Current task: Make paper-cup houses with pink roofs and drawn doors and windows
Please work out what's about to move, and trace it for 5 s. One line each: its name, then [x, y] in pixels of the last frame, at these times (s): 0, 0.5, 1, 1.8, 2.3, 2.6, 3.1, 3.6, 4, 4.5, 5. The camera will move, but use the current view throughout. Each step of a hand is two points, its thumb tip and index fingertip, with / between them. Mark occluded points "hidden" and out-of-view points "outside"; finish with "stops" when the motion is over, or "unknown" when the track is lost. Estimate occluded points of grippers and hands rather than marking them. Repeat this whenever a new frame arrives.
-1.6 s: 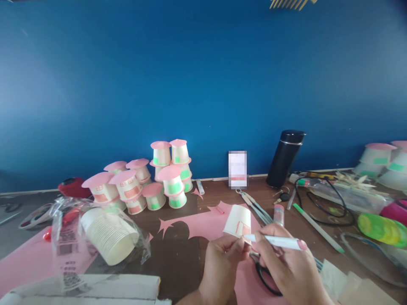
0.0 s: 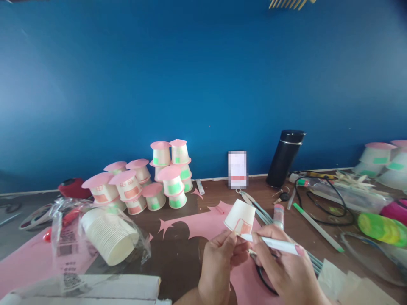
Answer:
white marker with a pink end: [273, 243] [273, 244] [272, 244] [271, 243] [271, 243] [272, 243] [271, 244] [273, 243] [275, 240] [276, 238] [278, 236]
left hand: [235, 228]/[245, 237] [235, 229]/[244, 239] [238, 231]/[247, 238] [238, 232]/[246, 238] [241, 233]/[249, 242] [242, 231]/[249, 242] [244, 233]/[251, 243] [243, 233]/[252, 246] [245, 234]/[253, 247] [245, 234]/[252, 243] [246, 235]/[252, 244]
right hand: [255, 237]/[255, 247] [256, 236]/[258, 249] [255, 238]/[256, 248] [254, 238]/[254, 245] [254, 238]/[254, 245] [253, 237]/[253, 243] [253, 239]/[253, 244] [256, 236]/[256, 243] [257, 234]/[257, 240] [259, 231]/[259, 238] [260, 228]/[262, 237]

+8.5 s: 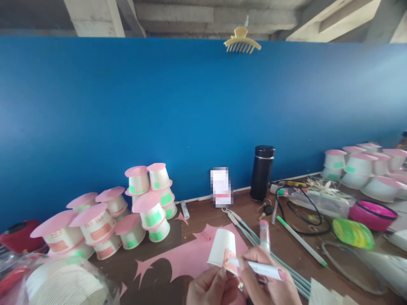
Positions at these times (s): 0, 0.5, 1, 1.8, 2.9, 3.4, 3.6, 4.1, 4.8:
white marker with a pink end: [256, 268] [257, 269] [256, 269] [257, 272] [263, 265] [260, 265] [260, 265] [267, 267] [263, 266]
right hand: [241, 260]/[244, 274] [240, 263]/[244, 276] [239, 264]/[243, 275] [241, 265]/[242, 275] [245, 257]/[248, 270] [243, 258]/[246, 269] [243, 258]/[247, 271] [249, 258]/[246, 253] [247, 261]/[243, 258]

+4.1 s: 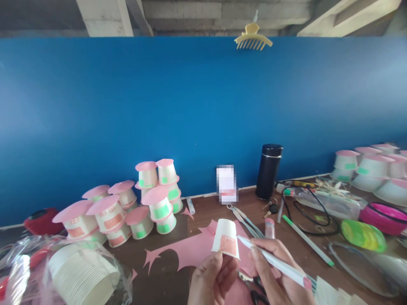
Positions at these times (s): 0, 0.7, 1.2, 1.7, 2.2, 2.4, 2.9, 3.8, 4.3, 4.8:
white paper cup with a pink drawn door: [226, 239] [228, 238] [230, 239] [229, 239] [227, 239] [227, 239] [224, 236] [243, 247] [234, 258] [229, 251]
white marker with a pink end: [273, 261] [269, 260] [267, 259] [269, 259] [269, 258] [269, 258] [273, 259] [272, 239] [261, 246] [276, 241]
left hand: [223, 251]/[223, 254] [229, 253]/[229, 256] [229, 254]/[232, 257] [229, 254]/[230, 256] [226, 253]/[226, 258] [225, 252]/[225, 257] [221, 250]/[220, 252] [234, 260]/[237, 265] [241, 276]/[244, 261] [244, 278]/[238, 251]
right hand: [255, 252]/[252, 247] [253, 254]/[248, 252] [251, 256]/[247, 254] [252, 252]/[250, 256] [252, 251]/[251, 256] [253, 250]/[251, 256] [255, 251]/[253, 247] [256, 230]/[254, 224] [247, 238]/[244, 234] [267, 233]/[257, 223]

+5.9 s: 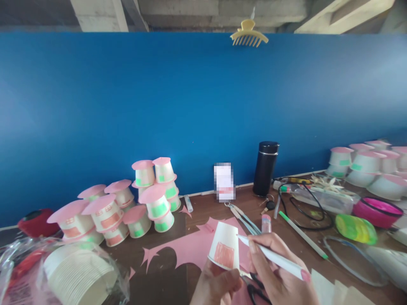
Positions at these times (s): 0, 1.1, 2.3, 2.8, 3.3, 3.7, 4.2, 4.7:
white marker with a pink end: [272, 256] [273, 256] [272, 257] [273, 257] [273, 257] [273, 257] [271, 257] [235, 201]
left hand: [238, 269]/[238, 258] [244, 271]/[244, 254] [245, 273]/[245, 257] [245, 273]/[244, 255] [247, 274]/[244, 251] [246, 273]/[244, 256] [242, 270]/[239, 260] [235, 262]/[227, 246]
right hand: [253, 246]/[252, 251] [253, 246]/[252, 251] [252, 246]/[250, 250] [252, 247]/[250, 249] [252, 247]/[250, 249] [251, 246]/[251, 249] [253, 249]/[251, 249] [232, 202]/[224, 195]

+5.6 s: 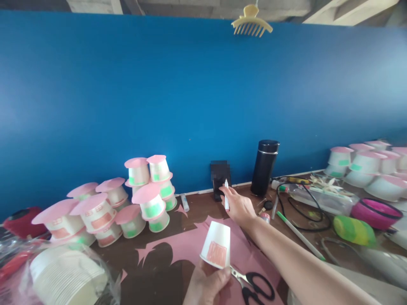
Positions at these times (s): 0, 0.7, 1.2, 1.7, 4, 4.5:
white marker with a pink end: [226, 196] [228, 196] [231, 193] [271, 209] hidden hidden
left hand: [229, 265]/[225, 256] [230, 267]/[225, 253] [231, 268]/[226, 258] [231, 269]/[223, 257] [225, 258]/[224, 236] [224, 257]/[222, 236]
right hand: [221, 200]/[221, 191] [224, 201]/[224, 192] [229, 200]/[225, 185] [253, 201]/[245, 194] unknown

